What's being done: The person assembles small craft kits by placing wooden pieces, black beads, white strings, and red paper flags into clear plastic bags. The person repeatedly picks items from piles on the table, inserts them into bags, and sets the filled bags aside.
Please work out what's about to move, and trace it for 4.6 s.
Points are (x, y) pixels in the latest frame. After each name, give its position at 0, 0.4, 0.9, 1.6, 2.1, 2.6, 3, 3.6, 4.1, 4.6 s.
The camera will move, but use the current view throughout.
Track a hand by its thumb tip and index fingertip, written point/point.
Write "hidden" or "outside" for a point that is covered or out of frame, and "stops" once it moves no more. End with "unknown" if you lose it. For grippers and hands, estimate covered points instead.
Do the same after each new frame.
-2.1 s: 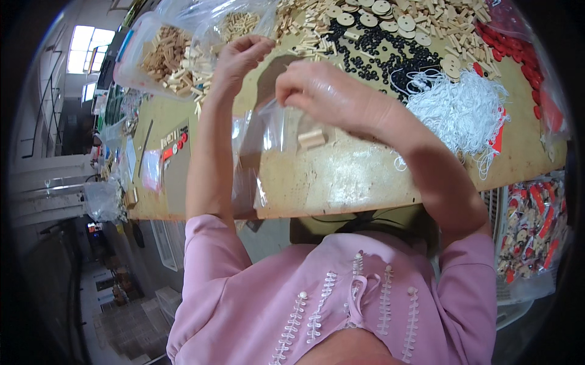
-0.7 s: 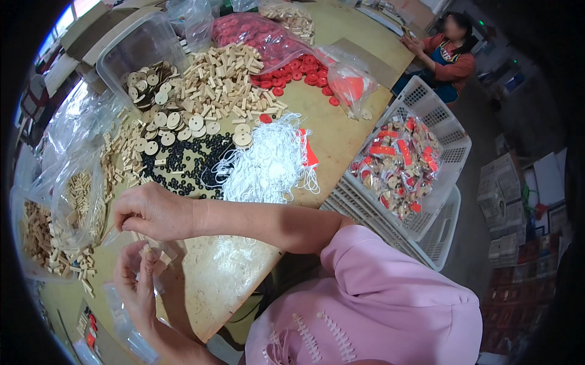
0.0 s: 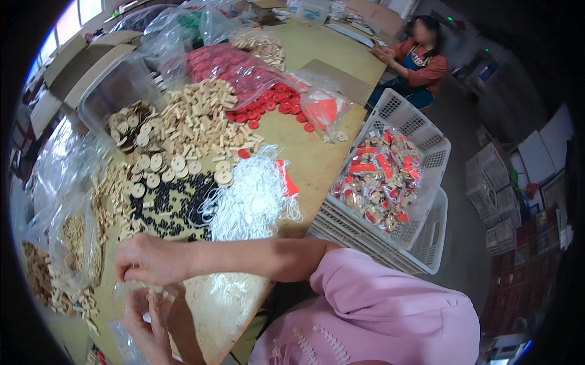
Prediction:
clear plastic kit bag: (151, 294) (142, 306) (142, 305) (132, 209) (145, 217) (146, 219) (146, 204) (150, 221) (149, 219) (143, 242)
left hand: (151, 295)/(149, 297) (149, 289)/(137, 281) (156, 291)/(146, 280) (106, 287)/(104, 280) (134, 272)/(129, 271) (135, 275)/(131, 274) (133, 276)/(128, 275) (140, 239)/(134, 246) (143, 234)/(138, 239) (106, 230)/(108, 232)
right hand: (130, 278)/(128, 277) (134, 290)/(133, 286) (136, 287)/(136, 282) (143, 181)/(135, 181) (143, 194)/(140, 195) (143, 194)/(139, 195) (145, 186)/(140, 187) (142, 194)/(139, 197) (140, 196)/(136, 199) (144, 227)/(141, 224)

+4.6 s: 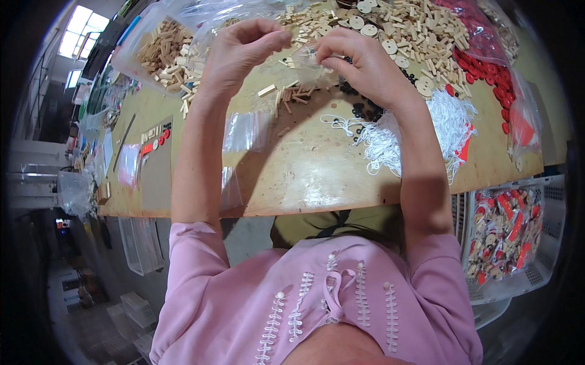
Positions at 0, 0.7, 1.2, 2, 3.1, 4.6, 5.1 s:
clear plastic kit bag: (314, 70) (382, 27) (374, 29) (361, 39) (351, 42) (308, 97) (310, 110)
handful of black beads: hidden hidden (360, 82) (334, 90) (316, 92) hidden hidden
left hand: (288, 34)/(285, 40) (341, 92)/(336, 77) (361, 88)/(364, 75) (317, 74)/(344, 84) (308, 77)/(322, 85) (288, 23)/(291, 25) (332, 36)/(329, 32)
right hand: (326, 59)/(324, 56) (406, 11)/(404, 8) (397, 12)/(394, 6) (383, 17)/(380, 11) (370, 24)/(366, 21) (310, 78)/(307, 75) (308, 90)/(303, 86)

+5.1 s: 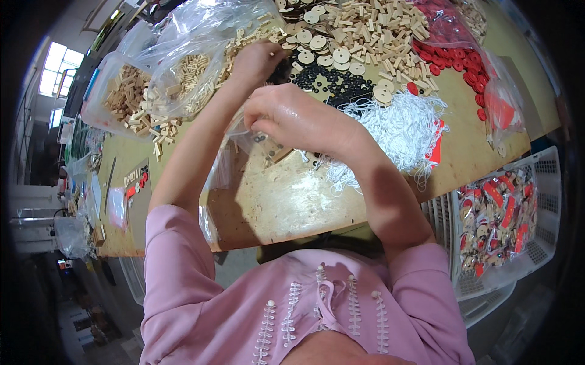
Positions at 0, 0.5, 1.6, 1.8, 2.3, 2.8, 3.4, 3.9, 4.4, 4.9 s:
clear plastic kit bag: (262, 144) (272, 111) (282, 175) (281, 175) (276, 173) (278, 153) (293, 101) (275, 113) (276, 161) (279, 160)
round wooden disc: hidden hidden (292, 176) (290, 176) (285, 171) (288, 152) (295, 102) hidden hidden hidden
pinch of short wooden blocks: hidden hidden hidden hidden (382, 73) (361, 59) (275, 53) hidden hidden hidden
left hand: (285, 54)/(282, 49) (246, 65)/(250, 61) (357, 56)/(374, 53) (359, 67)/(371, 61) (378, 76)/(384, 68) (367, 66)/(368, 57) (273, 67)/(283, 47) (269, 35)/(270, 36) (356, 44)/(367, 29) (350, 19)/(352, 23)
right hand: (256, 125)/(252, 121) (275, 88)/(273, 86) (266, 145)/(243, 145) (264, 144)/(242, 141) (259, 143)/(238, 139) (264, 116)/(249, 113) (292, 84)/(290, 80) (281, 98)/(274, 93) (286, 146)/(275, 145) (282, 141)/(274, 142)

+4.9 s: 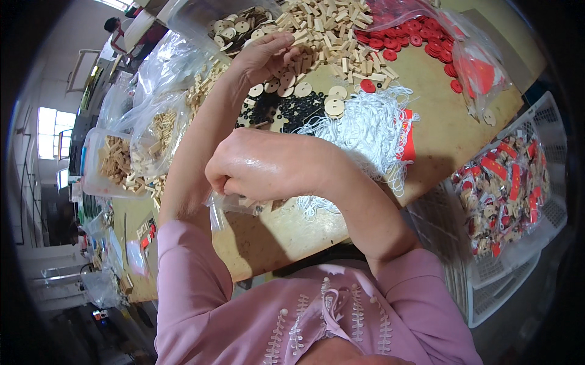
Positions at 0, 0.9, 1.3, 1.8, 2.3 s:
clear plastic kit bag: (239, 204) (251, 192) (242, 157) (240, 167) (238, 163)
handful of wooden pegs: (285, 57) (251, 84) (191, 123) (208, 146) hidden
left hand: (288, 34)/(293, 36) (246, 59)/(258, 62) (164, 97)/(181, 100) (154, 115)/(177, 112) (201, 150)/(211, 150)
right hand: (237, 188)/(232, 189) (237, 178)/(233, 176) (236, 150)/(234, 145) (233, 155)/(231, 154) (214, 127)/(210, 124)

